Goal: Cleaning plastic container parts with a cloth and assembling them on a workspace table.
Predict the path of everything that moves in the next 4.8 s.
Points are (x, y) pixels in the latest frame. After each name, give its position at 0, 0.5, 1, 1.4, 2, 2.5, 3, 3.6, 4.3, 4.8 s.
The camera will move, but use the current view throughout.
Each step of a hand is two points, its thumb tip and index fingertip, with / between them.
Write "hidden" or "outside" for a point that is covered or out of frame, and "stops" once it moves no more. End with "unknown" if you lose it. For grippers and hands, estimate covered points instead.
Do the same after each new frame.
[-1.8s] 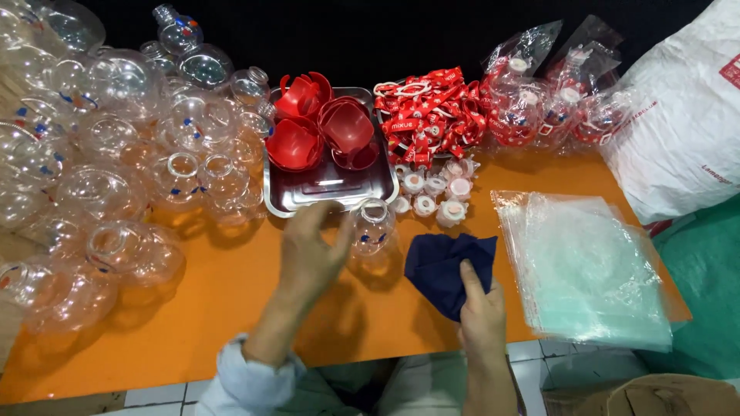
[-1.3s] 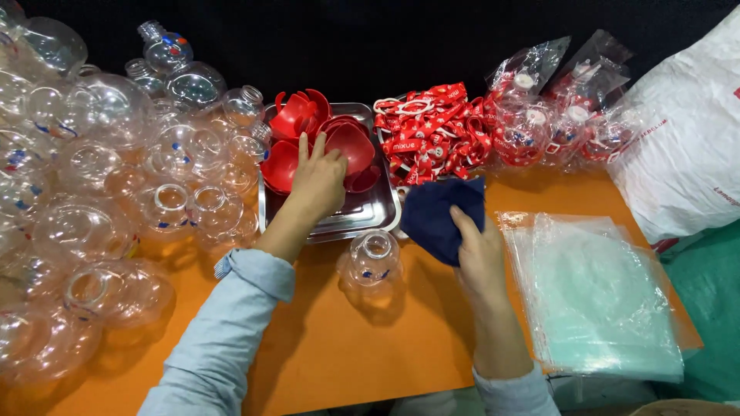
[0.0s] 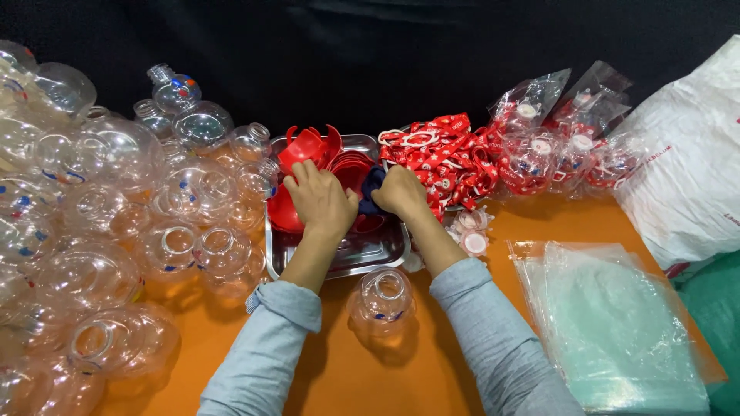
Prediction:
dark blue cloth: (372, 191) (384, 173) (383, 235) (408, 234) (486, 224) (417, 313) (423, 345) (426, 373) (466, 326) (440, 336)
red curved plastic shell: (350, 176) (356, 173) (362, 196) (378, 279) (398, 283) (388, 294) (404, 303) (427, 305) (436, 390) (398, 386)
left hand: (346, 195)/(326, 184) (341, 185)/(329, 183) (366, 174)/(371, 168) (387, 220)/(404, 209) (382, 296)/(422, 293) (388, 354)/(436, 346) (382, 379)/(405, 301) (359, 382)/(412, 322) outside/(494, 383) (350, 391)/(381, 321)
right hand: (374, 196)/(388, 192) (388, 172)/(396, 179) (406, 211)/(383, 172) (420, 211)/(417, 229) (517, 216)/(505, 205) outside/(392, 309) outside/(407, 349) outside/(414, 368) (470, 351)/(461, 318) (431, 338)/(429, 354)

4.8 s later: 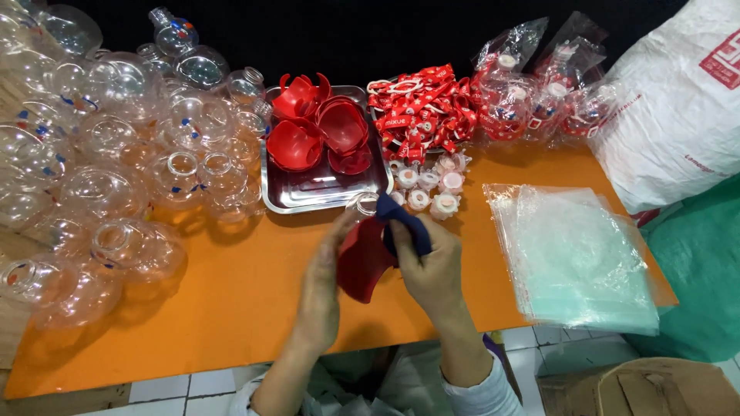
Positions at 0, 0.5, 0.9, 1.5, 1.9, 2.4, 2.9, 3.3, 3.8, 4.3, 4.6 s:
dark blue cloth: (404, 225) (423, 217) (370, 232) (380, 238) (374, 225) (374, 234) (367, 229) (357, 270) (394, 251) (371, 247) (384, 226)
red curved plastic shell: (365, 257) (358, 244) (361, 244) (368, 247) (367, 256) (368, 245) (363, 262) (357, 278) (395, 260) (378, 253) (374, 250)
clear round plastic bottle: (364, 213) (364, 213) (364, 213) (364, 213) (364, 213) (364, 213) (364, 213) (364, 213) (361, 222) (327, 227) (327, 227)
left hand: (324, 249)/(355, 214) (325, 233)/(351, 210) (341, 239)/(360, 208) (338, 241)/(363, 212) (338, 241)/(374, 218) (339, 240)/(362, 208) (333, 248)/(358, 220) (329, 270)/(353, 244) (381, 243)/(400, 240) (351, 232)/(372, 233) (360, 228)/(376, 227)
right hand: (395, 224)/(395, 243) (445, 218)/(449, 211) (359, 258)/(350, 245) (366, 253)/(366, 245) (366, 247)/(375, 222) (373, 256)/(359, 240) (367, 243)/(363, 234) (362, 290)/(354, 271) (390, 261)/(386, 248) (374, 259)/(361, 245) (383, 233)/(384, 224)

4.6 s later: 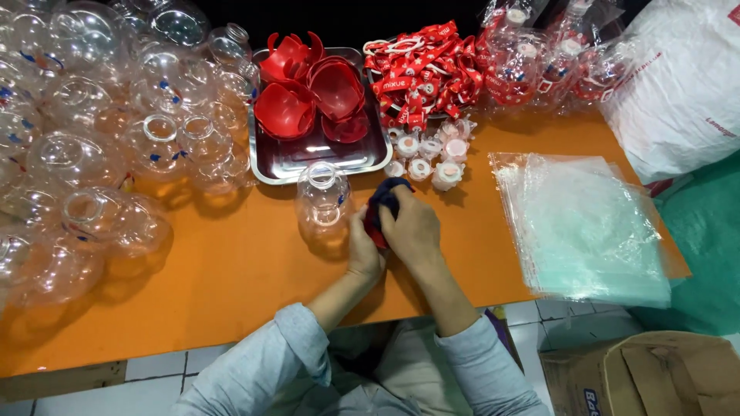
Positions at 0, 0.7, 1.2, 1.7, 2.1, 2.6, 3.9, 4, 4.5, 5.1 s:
dark blue cloth: (387, 200) (390, 194) (424, 171) (405, 207) (436, 194) (414, 198) (421, 203) (409, 207) (454, 229) (475, 212)
red curved plastic shell: (377, 226) (386, 206) (398, 207) (405, 208) (411, 207) (406, 207) (416, 204) (420, 206) (429, 215) (441, 208)
left hand: (361, 203)/(379, 202) (371, 186)/(392, 193) (376, 191)/(390, 189) (378, 189)/(402, 193) (381, 188)/(406, 192) (385, 185)/(411, 186) (401, 193)/(424, 196) (396, 185)/(416, 192) (412, 200)/(422, 209) (428, 205)/(423, 206)
right hand: (386, 208)/(388, 198) (389, 206)/(392, 213) (411, 171)/(419, 177) (399, 223)/(399, 210) (432, 204)/(437, 201) (401, 206)/(399, 200) (407, 217)/(415, 197) (399, 226)/(398, 205) (429, 234)/(436, 220) (467, 206)/(463, 205)

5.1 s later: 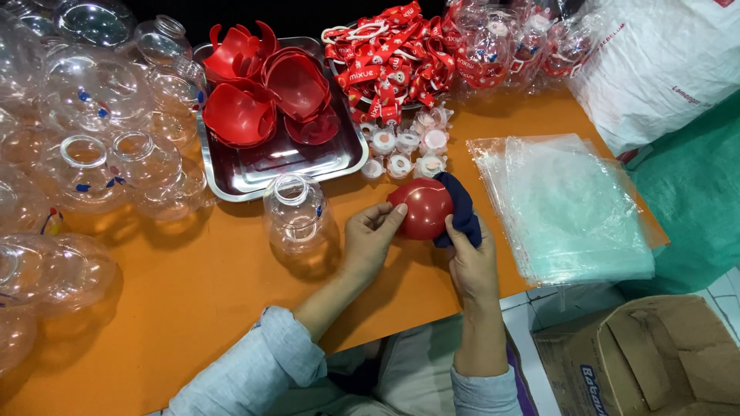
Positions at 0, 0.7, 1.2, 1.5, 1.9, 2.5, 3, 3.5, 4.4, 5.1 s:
dark blue cloth: (459, 211) (413, 205) (409, 203) (424, 195) (426, 196) (433, 200) (453, 231) (448, 249) (447, 226) (449, 213)
red curved plastic shell: (421, 209) (392, 211) (385, 211) (401, 216) (399, 212) (408, 222) (420, 242) (425, 226) (411, 245) (418, 261)
left hand: (406, 207)/(401, 207) (422, 221)/(428, 239) (413, 230)/(414, 247) (419, 228)/(432, 237) (415, 224)/(424, 230) (415, 229)/(419, 234) (407, 228)/(412, 234) (418, 225)/(422, 212) (387, 220)/(388, 247) (398, 236)/(391, 258)
right hand: (449, 206)/(445, 205) (421, 239)/(424, 196) (416, 234)/(414, 194) (435, 218)/(432, 188) (436, 222)/(438, 189) (442, 220)/(442, 193) (451, 213)/(438, 225) (454, 230)/(427, 245) (468, 209)/(446, 246) (456, 196)/(453, 239)

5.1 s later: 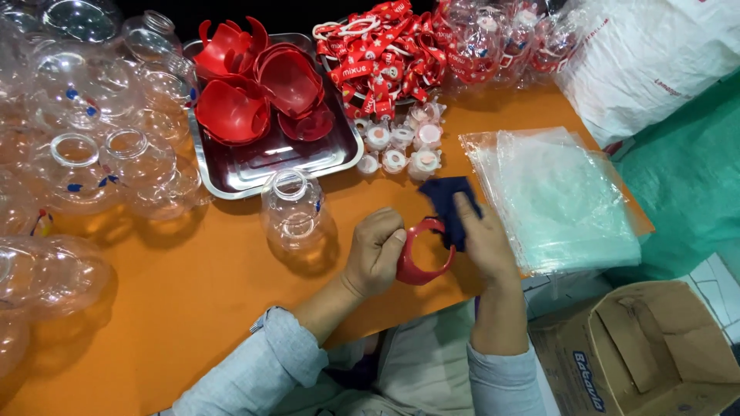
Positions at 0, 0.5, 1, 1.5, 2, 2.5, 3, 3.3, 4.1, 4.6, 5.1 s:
dark blue cloth: (450, 207) (427, 253) (421, 226) (406, 228) (418, 240) (450, 227) (426, 207) (420, 213) (447, 230) (420, 253) (409, 248)
red curved plastic shell: (421, 254) (408, 236) (388, 225) (389, 234) (393, 220) (415, 211) (403, 220) (397, 208) (415, 233) (404, 244) (399, 244)
left hand: (401, 229)/(394, 251) (429, 231)/(410, 196) (386, 199)/(410, 184) (381, 210)/(407, 210) (378, 191)/(397, 197) (408, 197)/(415, 192) (400, 212)/(417, 226) (405, 202)/(420, 214) (401, 212)/(409, 216) (390, 210)/(421, 204) (400, 212)/(426, 227)
right hand: (456, 190)/(453, 232) (411, 258)/(403, 255) (421, 230)/(423, 219) (405, 240)/(407, 223) (388, 240)/(397, 219) (447, 219)/(450, 210) (430, 226)/(420, 191) (415, 240)/(420, 202) (455, 214)/(437, 223) (400, 248)/(395, 232) (404, 242)/(395, 224)

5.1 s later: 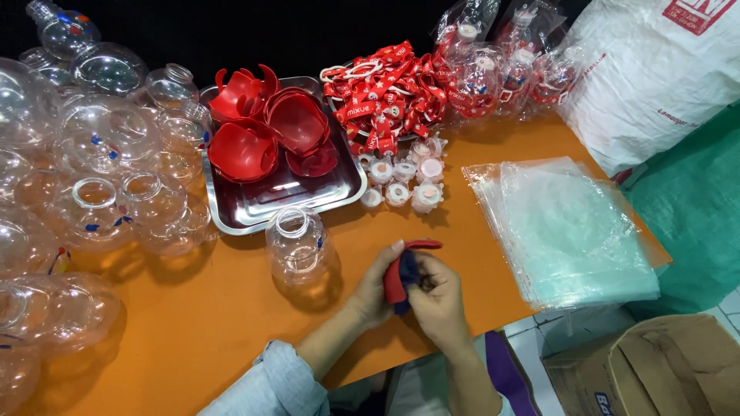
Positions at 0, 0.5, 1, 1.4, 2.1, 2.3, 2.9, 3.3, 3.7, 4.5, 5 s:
dark blue cloth: (407, 278) (411, 275) (414, 279) (453, 249) (465, 244) (419, 243) (433, 250) (432, 272) (406, 281) (396, 295) (402, 298)
red curved plastic shell: (398, 275) (396, 274) (403, 255) (420, 252) (419, 250) (388, 238) (405, 242) (407, 260) (398, 281) (386, 273) (389, 279)
left hand: (398, 243)/(425, 257) (398, 242)/(423, 253) (400, 235)/(398, 260) (409, 246)/(423, 243) (405, 246)/(427, 252) (398, 243)/(416, 245) (410, 251)/(418, 276) (390, 237)/(407, 237) (396, 238)/(406, 240) (392, 233)/(417, 239) (405, 242)/(424, 241)
right hand: (402, 273)/(393, 255) (400, 271)/(394, 265) (393, 281)/(391, 264) (445, 258)/(457, 228) (476, 256)/(484, 229) (416, 289)/(410, 250) (414, 285)/(422, 244) (443, 266)/(430, 243) (398, 287)/(397, 264) (376, 281)/(373, 274) (380, 289)/(382, 280)

